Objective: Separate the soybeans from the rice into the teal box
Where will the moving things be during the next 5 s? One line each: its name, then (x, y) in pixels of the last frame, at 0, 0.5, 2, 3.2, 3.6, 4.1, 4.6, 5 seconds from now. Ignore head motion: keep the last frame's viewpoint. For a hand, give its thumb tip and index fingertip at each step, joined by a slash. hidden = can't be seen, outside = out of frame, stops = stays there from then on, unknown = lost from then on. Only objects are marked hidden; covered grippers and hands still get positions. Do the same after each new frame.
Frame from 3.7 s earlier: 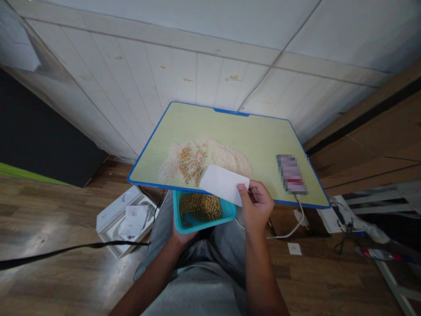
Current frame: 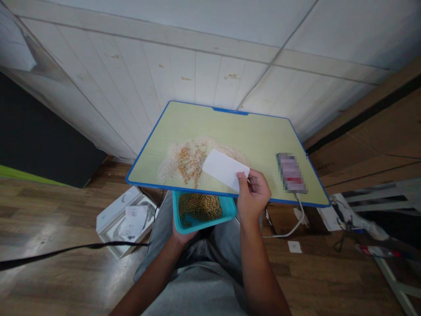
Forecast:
white plastic card: (226, 170) (223, 169) (217, 176) (216, 179) (218, 181) (214, 184) (230, 179) (224, 180)
right hand: (238, 173)/(238, 175) (237, 171)/(237, 174) (230, 176)/(232, 177) (230, 178)/(231, 182) (233, 179)/(234, 183) (228, 183)/(229, 187) (245, 179)/(246, 182) (239, 180)/(240, 183)

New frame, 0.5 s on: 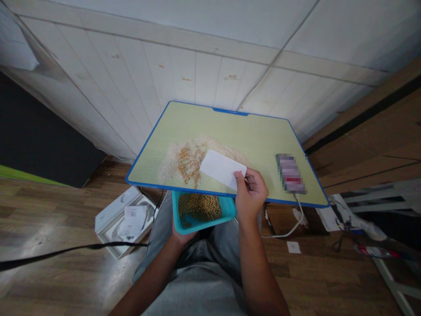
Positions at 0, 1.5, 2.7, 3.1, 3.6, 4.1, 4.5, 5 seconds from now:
white plastic card: (223, 169) (217, 176) (215, 179) (218, 181) (214, 184) (230, 180) (224, 181) (224, 180)
right hand: (236, 172)/(236, 174) (230, 176)/(232, 177) (229, 178)/(231, 182) (233, 180)/(234, 183) (228, 183)/(229, 187) (244, 180)/(245, 182) (238, 181)/(239, 183) (238, 181)/(239, 183)

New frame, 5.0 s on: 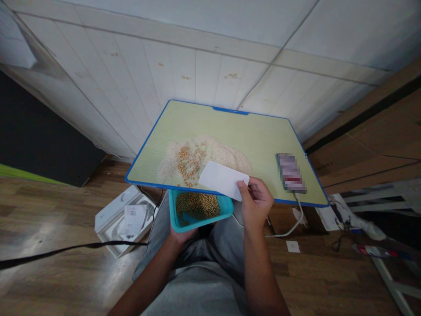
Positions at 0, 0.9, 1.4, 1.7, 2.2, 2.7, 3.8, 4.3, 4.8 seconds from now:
white plastic card: (224, 180) (217, 182) (228, 177) (236, 177) (241, 181) (232, 187) (219, 176) (216, 182) (207, 176)
right hand: (238, 181)/(239, 183) (231, 182)/(233, 185) (242, 177)/(243, 180) (251, 177)/(252, 180) (255, 182)/(257, 184) (247, 185)/(249, 189) (233, 178)/(233, 180) (231, 180)/(233, 184) (221, 176)/(222, 179)

